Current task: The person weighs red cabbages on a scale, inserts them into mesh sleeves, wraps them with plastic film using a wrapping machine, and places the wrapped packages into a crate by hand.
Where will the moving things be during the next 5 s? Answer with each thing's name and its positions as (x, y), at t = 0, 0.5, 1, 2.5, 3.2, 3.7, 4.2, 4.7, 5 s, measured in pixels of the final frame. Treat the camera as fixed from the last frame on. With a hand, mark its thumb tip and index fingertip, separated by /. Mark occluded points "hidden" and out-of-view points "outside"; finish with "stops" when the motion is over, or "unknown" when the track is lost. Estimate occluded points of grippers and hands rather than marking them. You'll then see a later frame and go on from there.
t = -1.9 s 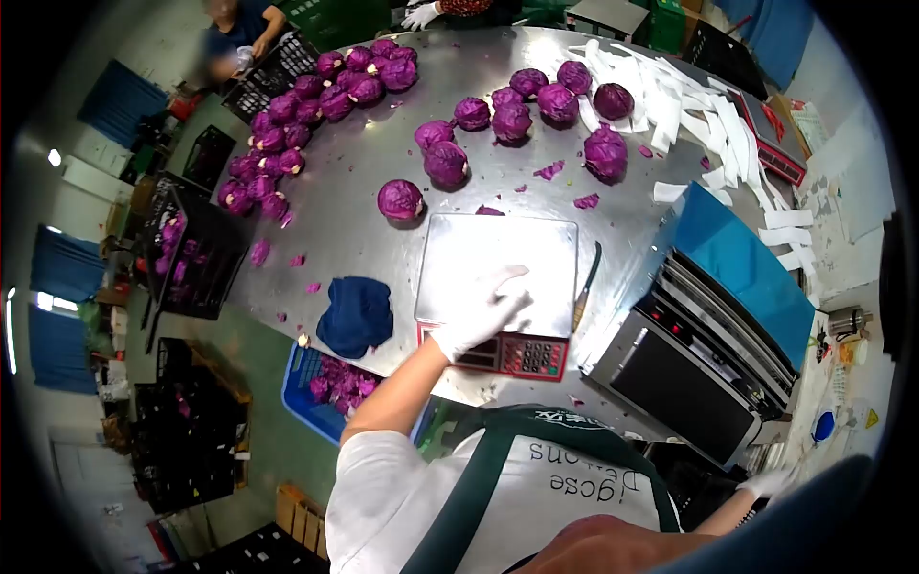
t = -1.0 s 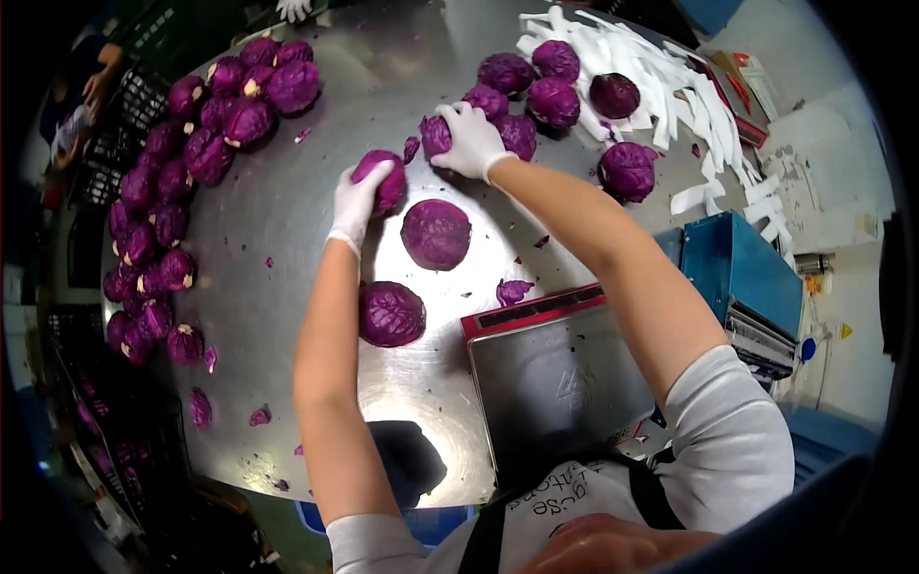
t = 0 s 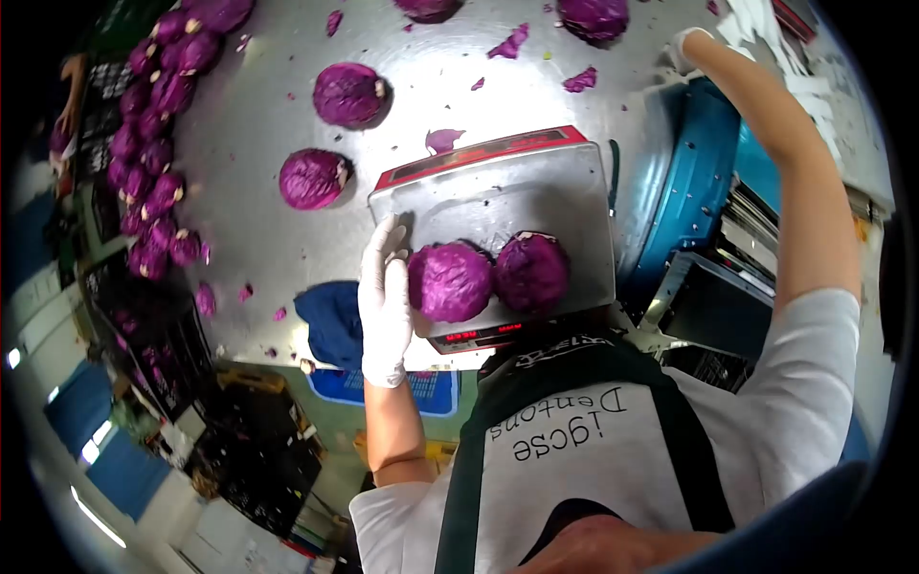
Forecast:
red cabbage: (449, 281) (449, 281) (449, 281) (460, 281) (505, 399) (462, 299) (455, 377) (471, 325) (451, 340)
red cabbage: (531, 273) (531, 273) (531, 273) (532, 268) (570, 389) (529, 277) (519, 358) (521, 308) (523, 325)
white foam mesh sleeve: hidden (862, 316) (614, 445) (495, 263) (538, 391) (502, 286) (492, 370) (502, 320) (488, 334)
left hand: (391, 257)/(390, 220) (365, 376)/(356, 341) (581, 448)/(592, 432) (428, 270)/(387, 238) (474, 384)/(503, 369) (467, 342)/(479, 321) (396, 425)/(418, 392) (437, 316)/(431, 288) (407, 357)/(407, 335)
right hand: (678, 56)/(674, 51) (833, 132)/(840, 116) (638, 427)/(634, 425) (571, 250)/(578, 240) (577, 369)/(548, 371) (551, 309)/(536, 305) (584, 356)/(572, 348) (557, 302)/(540, 280) (589, 309)/(576, 285)

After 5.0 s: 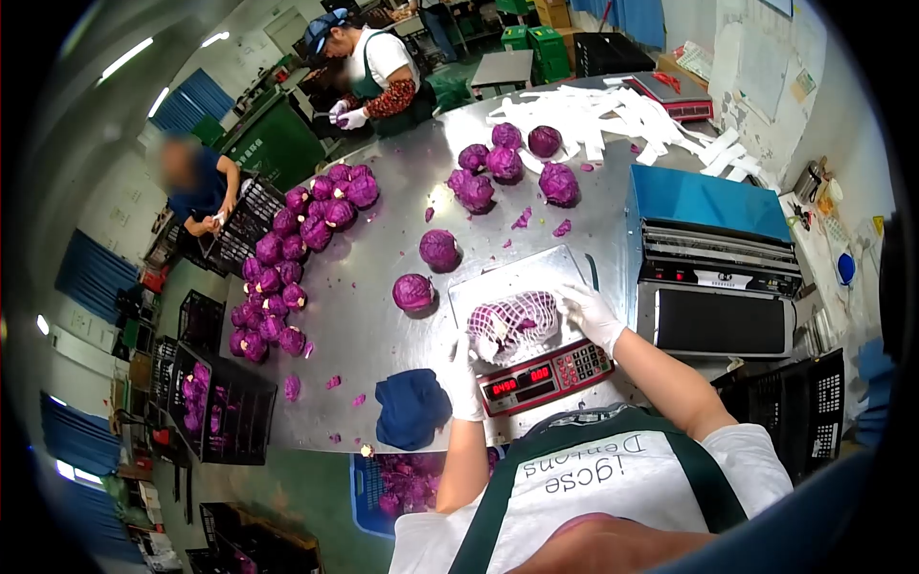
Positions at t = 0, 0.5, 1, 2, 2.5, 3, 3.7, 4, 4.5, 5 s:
red cabbage: (491, 330) (489, 316) (640, 227) (720, 173) (720, 173) (716, 172) (742, 300) (742, 299) (707, 366) (742, 351)
red cabbage: (533, 317) (525, 337) (651, 268) (732, 193) (732, 193) (732, 192) (746, 330) (745, 329) (707, 401) (744, 387)
white foam mesh sleeve: (513, 324) (508, 328) (643, 250) (728, 182) (728, 182) (726, 181) (745, 313) (746, 313) (709, 384) (747, 365)
clear plastic film: hidden hidden hidden (728, 240) (767, 173) (717, 189) (735, 318) (740, 320) (707, 387) (750, 371)
left hand: (464, 337)/(465, 330) (483, 326)/(461, 308) (629, 226)/(615, 201) (677, 239)/(692, 239) (703, 143)/(704, 147) (709, 211)/(695, 164) (696, 309)/(713, 332) (690, 321)/(693, 331) (657, 378)/(659, 385) (763, 342)/(774, 351)
right hand: (563, 290)/(555, 285) (542, 333)/(547, 319) (670, 276)/(666, 254) (766, 252)/(759, 250) (809, 177)/(803, 179) (727, 208)/(724, 168) (773, 307)/(750, 337) (785, 335)/(777, 337) (752, 386)/(751, 394) (803, 342)/(797, 349)

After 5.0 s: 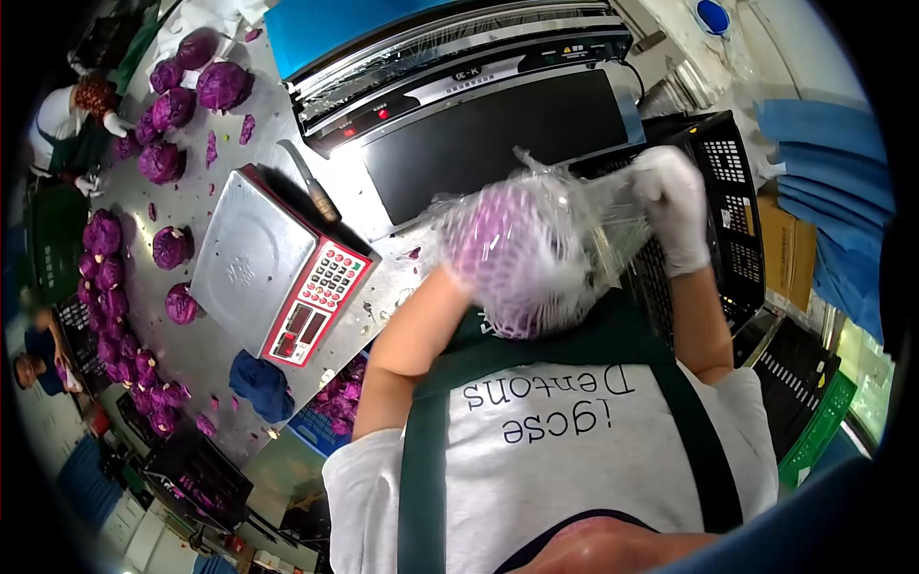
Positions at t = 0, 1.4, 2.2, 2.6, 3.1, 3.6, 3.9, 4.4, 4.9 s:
red cabbage: (495, 237) (731, 167) hidden hidden hidden hidden hidden (645, 175) (645, 175)
red cabbage: (520, 298) (716, 188) hidden hidden hidden hidden hidden (632, 192) (632, 192)
red cabbage: (148, 162) (148, 162) (148, 162) (148, 162) (150, 167) (143, 177) (213, 254) (228, 289) (248, 297)
red cabbage: hidden hidden (131, 160) (131, 160) (140, 150) (124, 228) (203, 306) (225, 317) (225, 317)
white foam mesh sleeve: (513, 261) (724, 178) hidden hidden hidden hidden hidden (638, 183) (638, 183)
clear plastic film: (538, 247) (736, 173) hidden hidden hidden hidden hidden (638, 183) (638, 183)
left hand: (541, 204)/(587, 189) (645, 169)/(640, 162) (207, 321)/(205, 307) (128, 272)/(127, 263) (134, 144)/(124, 156) (115, 231)/(113, 222) (192, 314)/(175, 291) (226, 322)/(201, 308) (200, 396)/(193, 392)
right hand: (653, 167)/(640, 180) (685, 177)/(675, 167) outside (139, 185)/(137, 161) (142, 184)/(146, 151) (133, 199)/(137, 169) (210, 273)/(194, 238) (223, 309)/(215, 271) (237, 321)/(227, 280)

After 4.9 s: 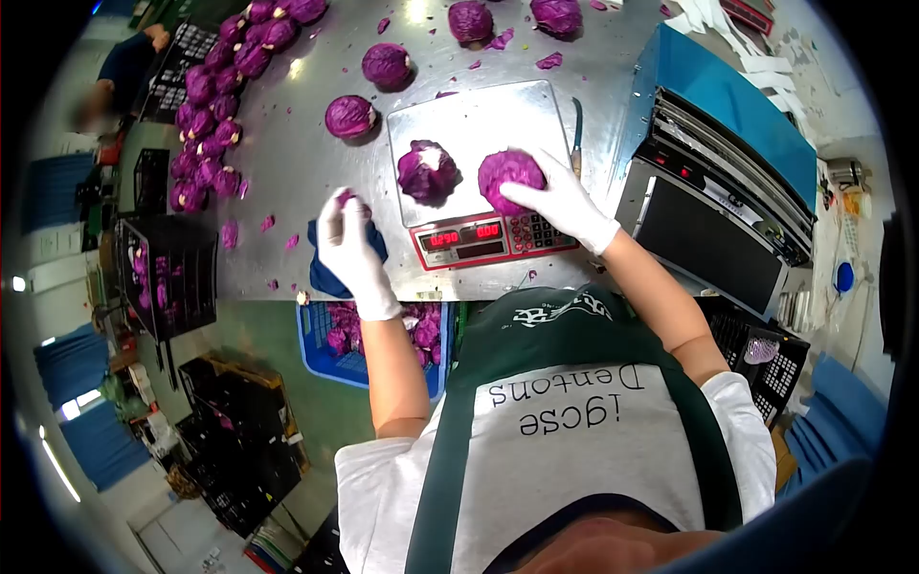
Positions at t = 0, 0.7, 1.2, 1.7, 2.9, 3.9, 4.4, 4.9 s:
red cabbage: (511, 181) (492, 161) (492, 161) (492, 161) (492, 161) (492, 161) (501, 153) (558, 273)
red cabbage: (427, 172) (427, 172) (427, 172) (427, 172) (427, 172) (427, 172) (443, 167) (482, 287)
white foam mesh sleeve: hidden hidden hidden hidden (704, 262) (546, 207) (468, 160) (515, 278)
left hand: (358, 207)/(344, 196) (330, 269)/(323, 257) (362, 217)/(361, 205) (430, 183)/(410, 173) (581, 210)/(559, 164) (473, 227)/(500, 215) (407, 158)/(400, 157) (468, 267)/(485, 245)
right hand: (505, 190)/(511, 150) (569, 156)/(563, 127) (656, 118)/(643, 97) (628, 2)/outside (610, 168)/(609, 162) (599, 197)/(574, 180) (527, 136)/(526, 126) (559, 221)/(536, 222)

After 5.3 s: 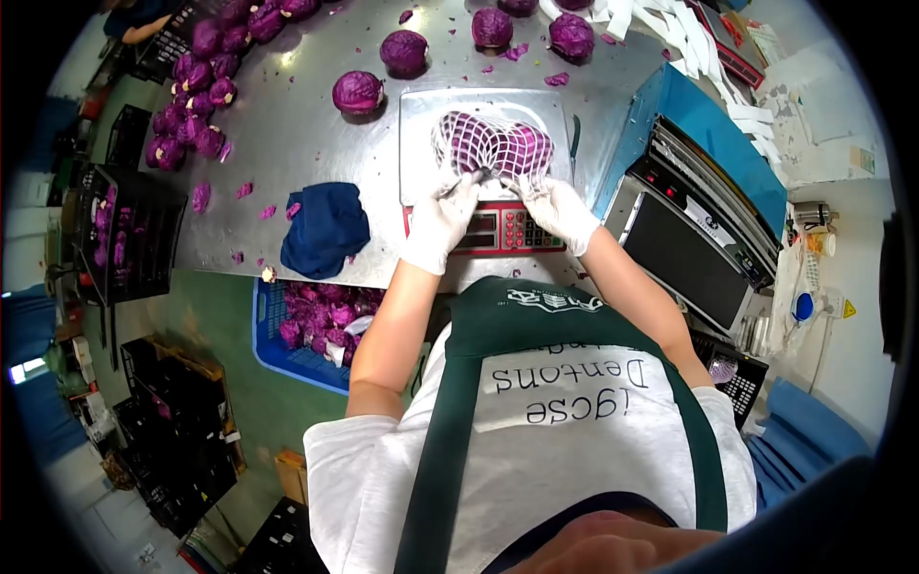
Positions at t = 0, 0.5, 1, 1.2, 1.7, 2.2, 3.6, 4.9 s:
red cabbage: (523, 151) (527, 143) (532, 185) (633, 172) (744, 171) (736, 150) (702, 295) (654, 332)
red cabbage: (465, 142) (468, 143) (509, 137) (634, 118) (766, 153) (760, 142) (727, 261) (658, 283)
white foam mesh sleeve: (492, 146) (498, 144) (520, 160) (631, 144) (754, 161) (745, 143) (721, 277) (671, 306)
clear plastic film: hidden hidden hidden hidden hidden (744, 205) (739, 262) (691, 301)
left hand: (445, 180)/(459, 173) (389, 142)/(401, 134) (512, 135)/(495, 113) (631, 116)/(620, 91) (763, 138)/(759, 124) (695, 167)/(707, 174) (719, 248)/(706, 288) (667, 291)/(665, 292)
right hand: (536, 174)/(524, 172) (574, 160)/(574, 147) (553, 185)/(556, 171) (665, 180)/(658, 170) (773, 190)/(760, 189) (758, 235)/(755, 233) (742, 288)/(707, 312) (696, 322)/(688, 326)

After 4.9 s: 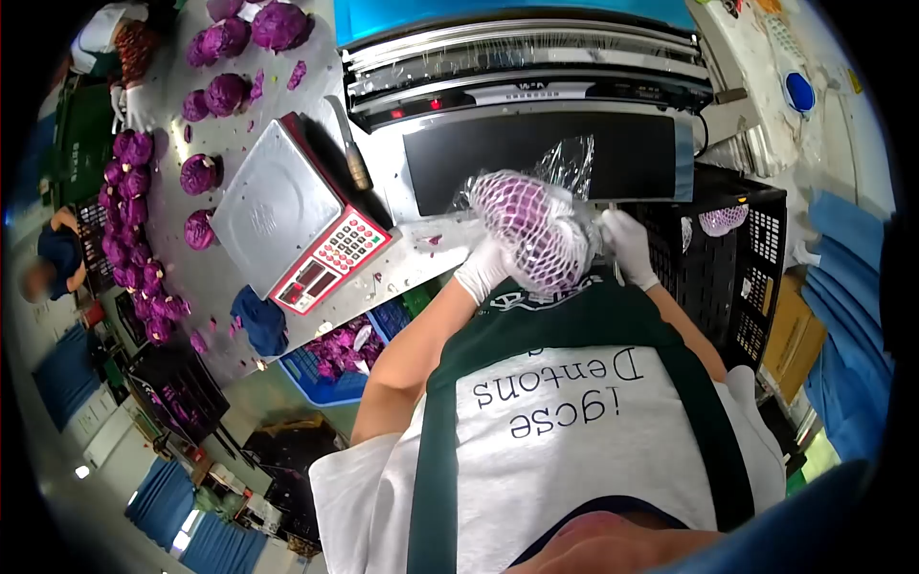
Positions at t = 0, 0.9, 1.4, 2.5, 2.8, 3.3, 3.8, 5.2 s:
red cabbage: (550, 255) (547, 357) (643, 362) hidden hidden hidden hidden hidden
red cabbage: (508, 205) (485, 365) (646, 335) hidden hidden hidden hidden hidden
red cabbage: (201, 230) (201, 230) (201, 230) (201, 230) (201, 230) (199, 230) (201, 249) (187, 277)
large red cabbage: (281, 26) (281, 26) (281, 26) (281, 26) (281, 26) (281, 26) (281, 26) (217, 225)
white foam mesh sleeve: (531, 232) (522, 371) (657, 362) (561, 386) (524, 392) hidden hidden hidden
clear plastic film: (540, 222) (524, 370) (658, 363) (561, 386) (524, 392) hidden hidden hidden
left hand: (527, 208)/(539, 200) (510, 374)/(502, 333) (633, 346)/(679, 318) (317, 292)/(311, 269) (221, 294)/(209, 286) (187, 225)/(187, 233) (190, 251)/(178, 239) (209, 309)/(204, 307)
right hand: (608, 214)/(599, 224) (514, 308)/(514, 304) (663, 308)/(630, 300) (700, 153)/(701, 129) (397, 172)/(389, 140) (221, 134)/(218, 120) outside (203, 244)/(193, 214)

